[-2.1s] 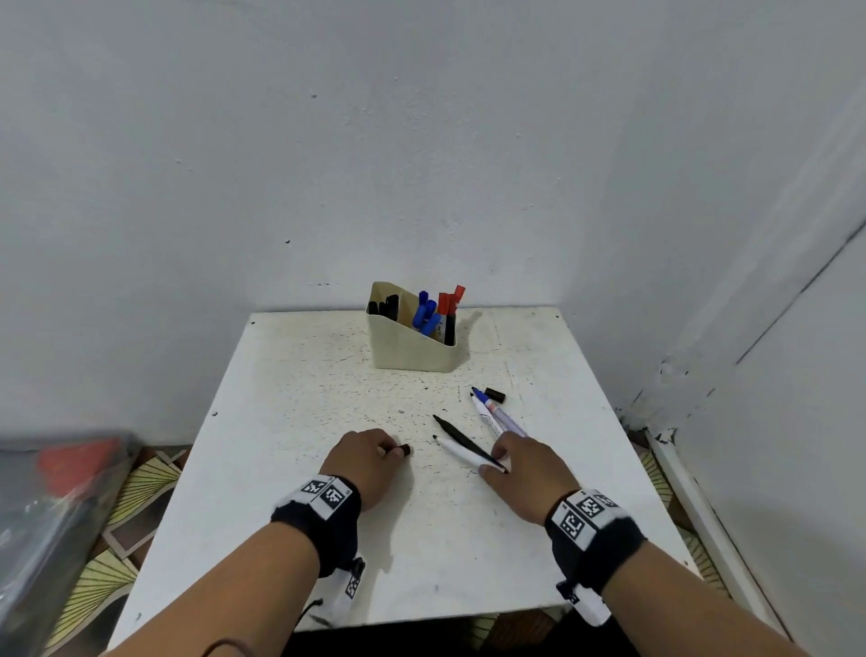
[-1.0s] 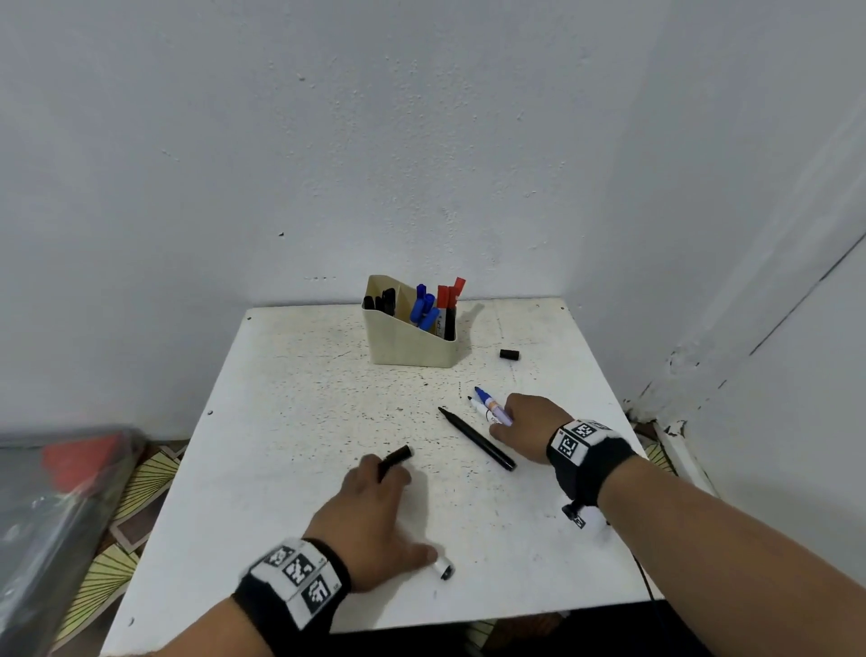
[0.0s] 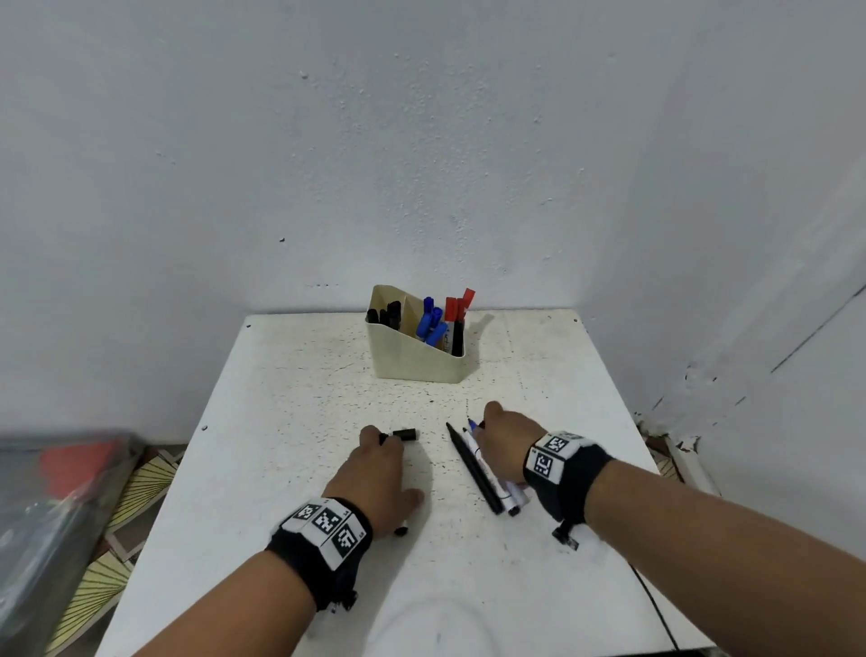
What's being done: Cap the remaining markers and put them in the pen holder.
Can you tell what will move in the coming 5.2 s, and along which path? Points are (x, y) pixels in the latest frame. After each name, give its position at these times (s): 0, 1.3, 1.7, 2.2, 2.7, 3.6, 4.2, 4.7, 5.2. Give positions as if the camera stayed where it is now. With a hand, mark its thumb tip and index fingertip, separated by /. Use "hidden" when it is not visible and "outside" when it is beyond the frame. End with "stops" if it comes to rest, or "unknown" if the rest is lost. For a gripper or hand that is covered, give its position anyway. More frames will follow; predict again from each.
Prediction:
plain white marker: (402, 523) (362, 502) stops
white marker with black print: (491, 473) (417, 565) (417, 565) (417, 565) (417, 565) (417, 565) (383, 521) (293, 647) outside
slim black marker: (475, 469) (412, 496) stops
blue-tipped white marker: (498, 465) (410, 538) stops
black marker cap: hidden (348, 481) (384, 485) (439, 491) (350, 494) (322, 509) (323, 509) (319, 485) (372, 489)
left hand: (421, 486)/(399, 454) (352, 481)/(348, 465) (389, 510)/(394, 508) (421, 492)/(431, 498) (343, 489)/(346, 481) (319, 497)/(323, 494) (320, 500)/(324, 497) (314, 481)/(321, 467) (365, 494)/(372, 468)
right hand: (481, 430)/(493, 428) (495, 463)/(478, 452) (476, 483)/(484, 475) (446, 474)/(449, 483) (461, 504)/(457, 514) (407, 501)/(418, 511) (431, 503)/(439, 489) (408, 557)/(413, 560) (427, 561)/(430, 568)

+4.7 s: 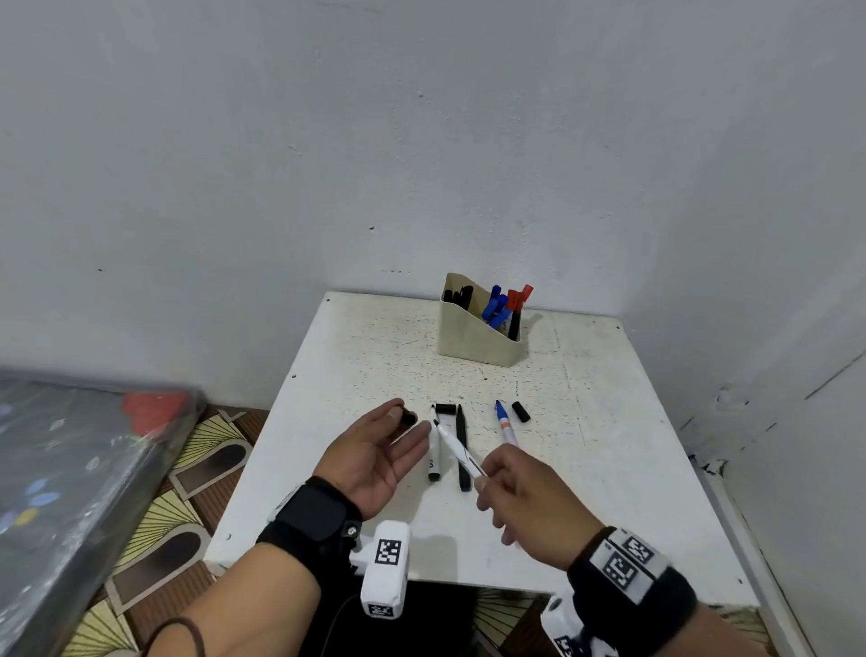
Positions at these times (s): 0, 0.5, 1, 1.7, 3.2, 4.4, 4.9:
white marker with black print: (460, 452) (507, 471) (516, 484) (500, 436) (399, 444) (410, 444) (537, 448)
slim black marker: (461, 442) (461, 442) (461, 442) (461, 442) (446, 390) (466, 391) (466, 391)
blue-tipped white marker: (506, 425) (506, 425) (552, 375) (582, 342) (429, 346) (491, 385) (491, 385)
black marker cap: (405, 420) (455, 422) (460, 436) (447, 435) (392, 439) (387, 427) (457, 416)
left hand: (402, 415)/(406, 407) (450, 424)/(454, 406) (459, 435)/(462, 424) (443, 433)/(450, 425) (391, 436)/(399, 430) (385, 422)/(388, 416) (449, 410)/(455, 403)
right hand: (480, 479)/(483, 482) (500, 477)/(502, 483) (555, 413)/(556, 422) (586, 358)/(590, 363) (431, 364)/(442, 364) (521, 383)/(509, 378) (537, 445)/(523, 433)

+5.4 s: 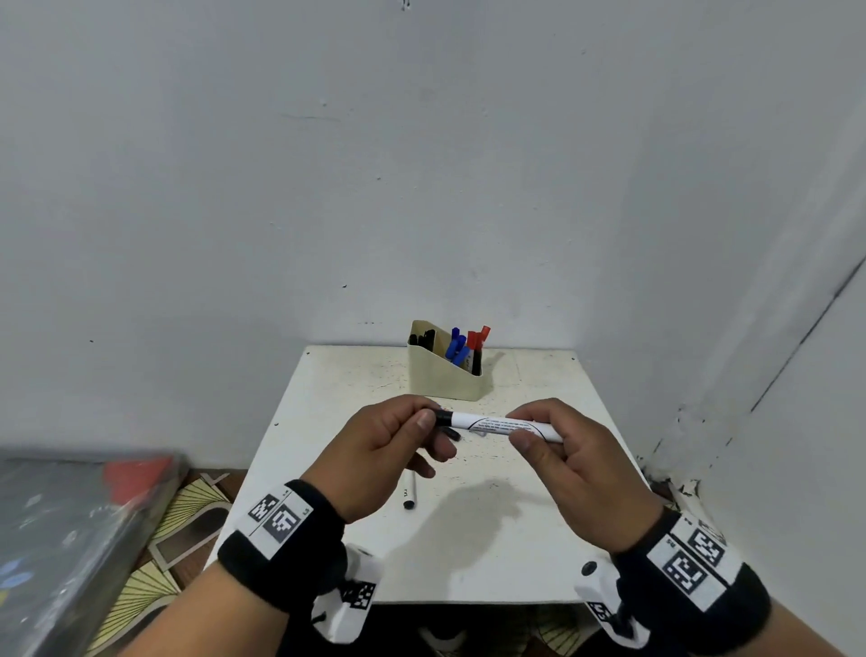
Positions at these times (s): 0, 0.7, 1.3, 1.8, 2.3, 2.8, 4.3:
plain white marker: (409, 488) (409, 488) (409, 488) (409, 488) (409, 488) (409, 488) (407, 456)
white marker with black print: (498, 425) (475, 412) (454, 413) (448, 449) (452, 368) (422, 314) hidden
short black cap: (418, 443) (418, 443) (418, 443) (418, 443) (418, 443) (418, 443) (475, 426)
black marker cap: (441, 419) (415, 407) (395, 404) (412, 413) (466, 332) (429, 290) hidden
left hand: (423, 413)/(448, 423) (402, 408)/(424, 408) (395, 420)/(403, 395) (412, 426)/(410, 403) (386, 441)/(387, 439) (380, 448)/(378, 449) (416, 452)/(400, 458)
right hand: (518, 434)/(510, 429) (496, 417)/(489, 417) (494, 429)/(486, 410) (452, 446)/(449, 419) (457, 340)/(465, 326) (426, 294)/(430, 286) (473, 433)/(473, 428)

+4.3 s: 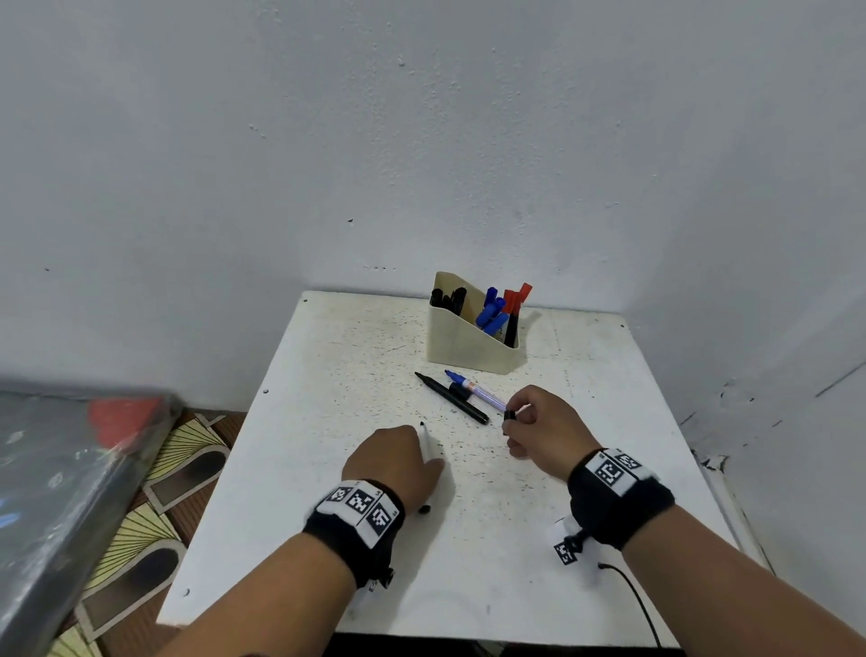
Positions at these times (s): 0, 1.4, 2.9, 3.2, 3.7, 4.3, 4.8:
plain white marker: (425, 447) (394, 435) (443, 445) stops
slim black marker: (453, 398) (450, 395) (496, 415) (487, 414) (498, 425) (492, 404) (498, 381)
short black cap: (510, 415) hidden (627, 359) (627, 362) (617, 397) (569, 366) (564, 339)
left hand: (437, 446)/(417, 452) (409, 443)/(382, 458) (505, 473)/(546, 475) (494, 473)/(536, 475) (497, 479)/(532, 480) (495, 456)/(503, 472) (482, 417)/(487, 412)
right hand: (509, 425)/(509, 420) (477, 417)/(479, 398) (678, 351)/(649, 317) (633, 379)/(640, 334) (625, 412)/(638, 359) (558, 399)/(569, 344) (542, 360)/(565, 319)

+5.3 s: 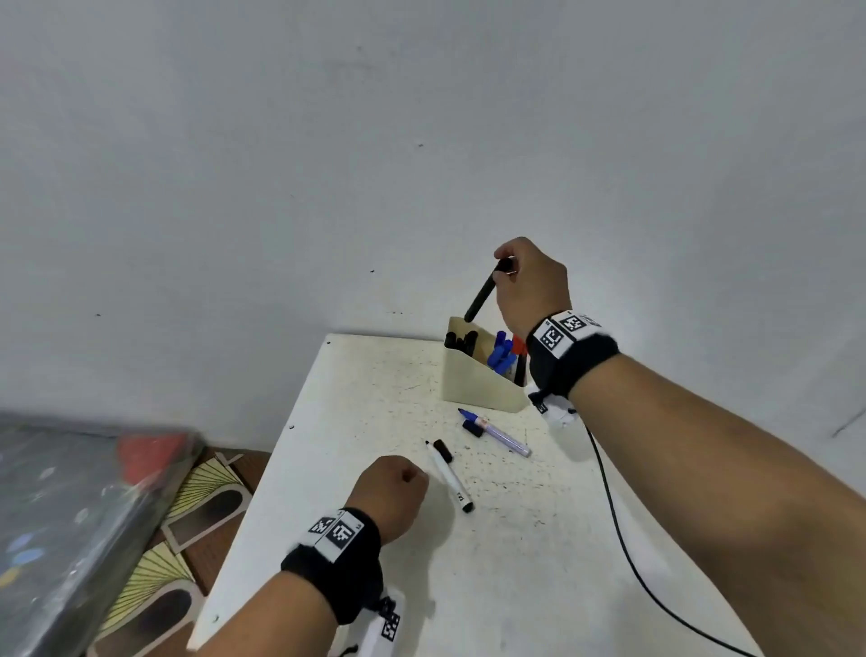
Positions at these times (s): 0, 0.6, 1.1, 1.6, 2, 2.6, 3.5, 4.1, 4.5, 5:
plain white marker: (449, 477) (449, 477) (441, 479) (432, 434) (460, 421) (445, 418) (405, 434) (414, 439) (451, 415) (474, 405)
slim black marker: (486, 291) (469, 337) stops
wide black cap: (472, 428) (472, 428) (472, 428) (472, 428) (472, 428) (472, 428) (472, 428) (464, 425) (516, 379) (529, 377)
long black cap: (442, 450) (442, 450) (441, 451) (486, 409) (533, 404) (511, 430) hidden hidden hidden (585, 430)
left hand: (422, 478)/(416, 500) (414, 467)/(417, 485) (447, 474)/(436, 482) (423, 449)/(421, 457) (441, 448)/(467, 450) (438, 451)/(458, 456) (392, 446)/(402, 453) (398, 449)/(407, 455) (436, 442)/(448, 450) (456, 452)/(471, 455)
right hand: (503, 273)/(495, 259) (468, 354)/(461, 359) (441, 449)/(456, 455) (495, 417)/(479, 406) (551, 405)/(532, 396) (527, 426)/(514, 416) (492, 433)/(487, 432) (466, 425)/(475, 432) (532, 379)/(522, 371) (553, 374)/(549, 361)

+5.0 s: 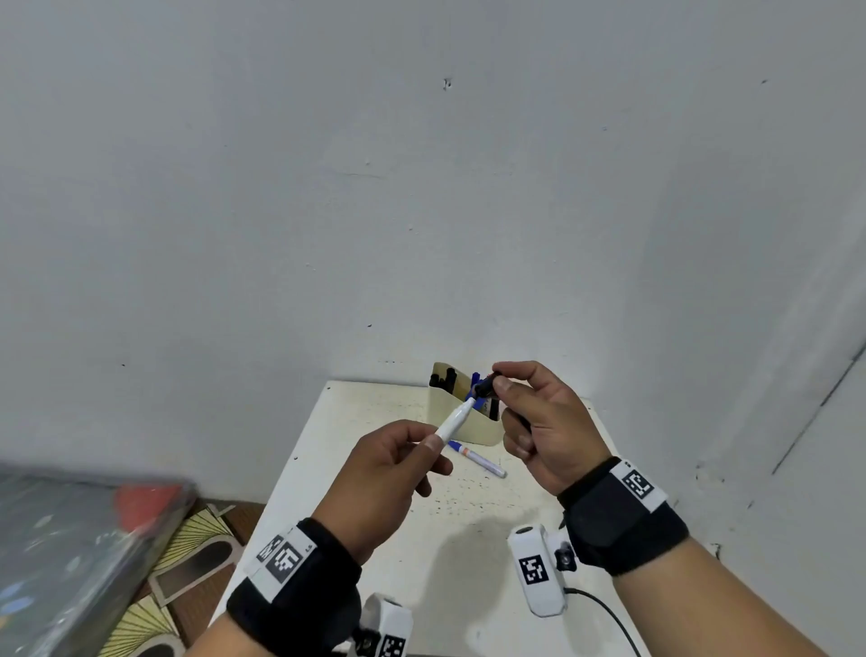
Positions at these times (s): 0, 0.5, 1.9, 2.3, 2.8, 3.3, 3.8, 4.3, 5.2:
plain white marker: (451, 424) (431, 415) (451, 435) (450, 438) (418, 444) (412, 460) (405, 467) (406, 466) (397, 439)
wide black cap: (484, 387) (493, 381) hidden hidden hidden hidden (493, 488) stops
long black cap: (522, 421) hidden (495, 415) (489, 423) (476, 465) hidden hidden hidden hidden
black-capped marker with orange band: hidden hidden hidden hidden hidden hidden hidden (435, 379) (448, 347)
left hand: (433, 437)/(444, 440) (412, 430)/(424, 435) (433, 442)/(447, 442) (440, 440)/(450, 447) (404, 455)/(411, 474) (407, 470)/(414, 479) (400, 481)/(407, 494) (402, 480)/(409, 492) (391, 455)/(402, 462)
right hand: (501, 385)/(497, 376) (507, 379)/(501, 367) (497, 405)/(497, 397) (492, 409)/(489, 413) (474, 459)/(477, 457) (445, 461)/(450, 462) (434, 376)/(427, 374) (435, 378)/(427, 378) (469, 311)/(464, 309)

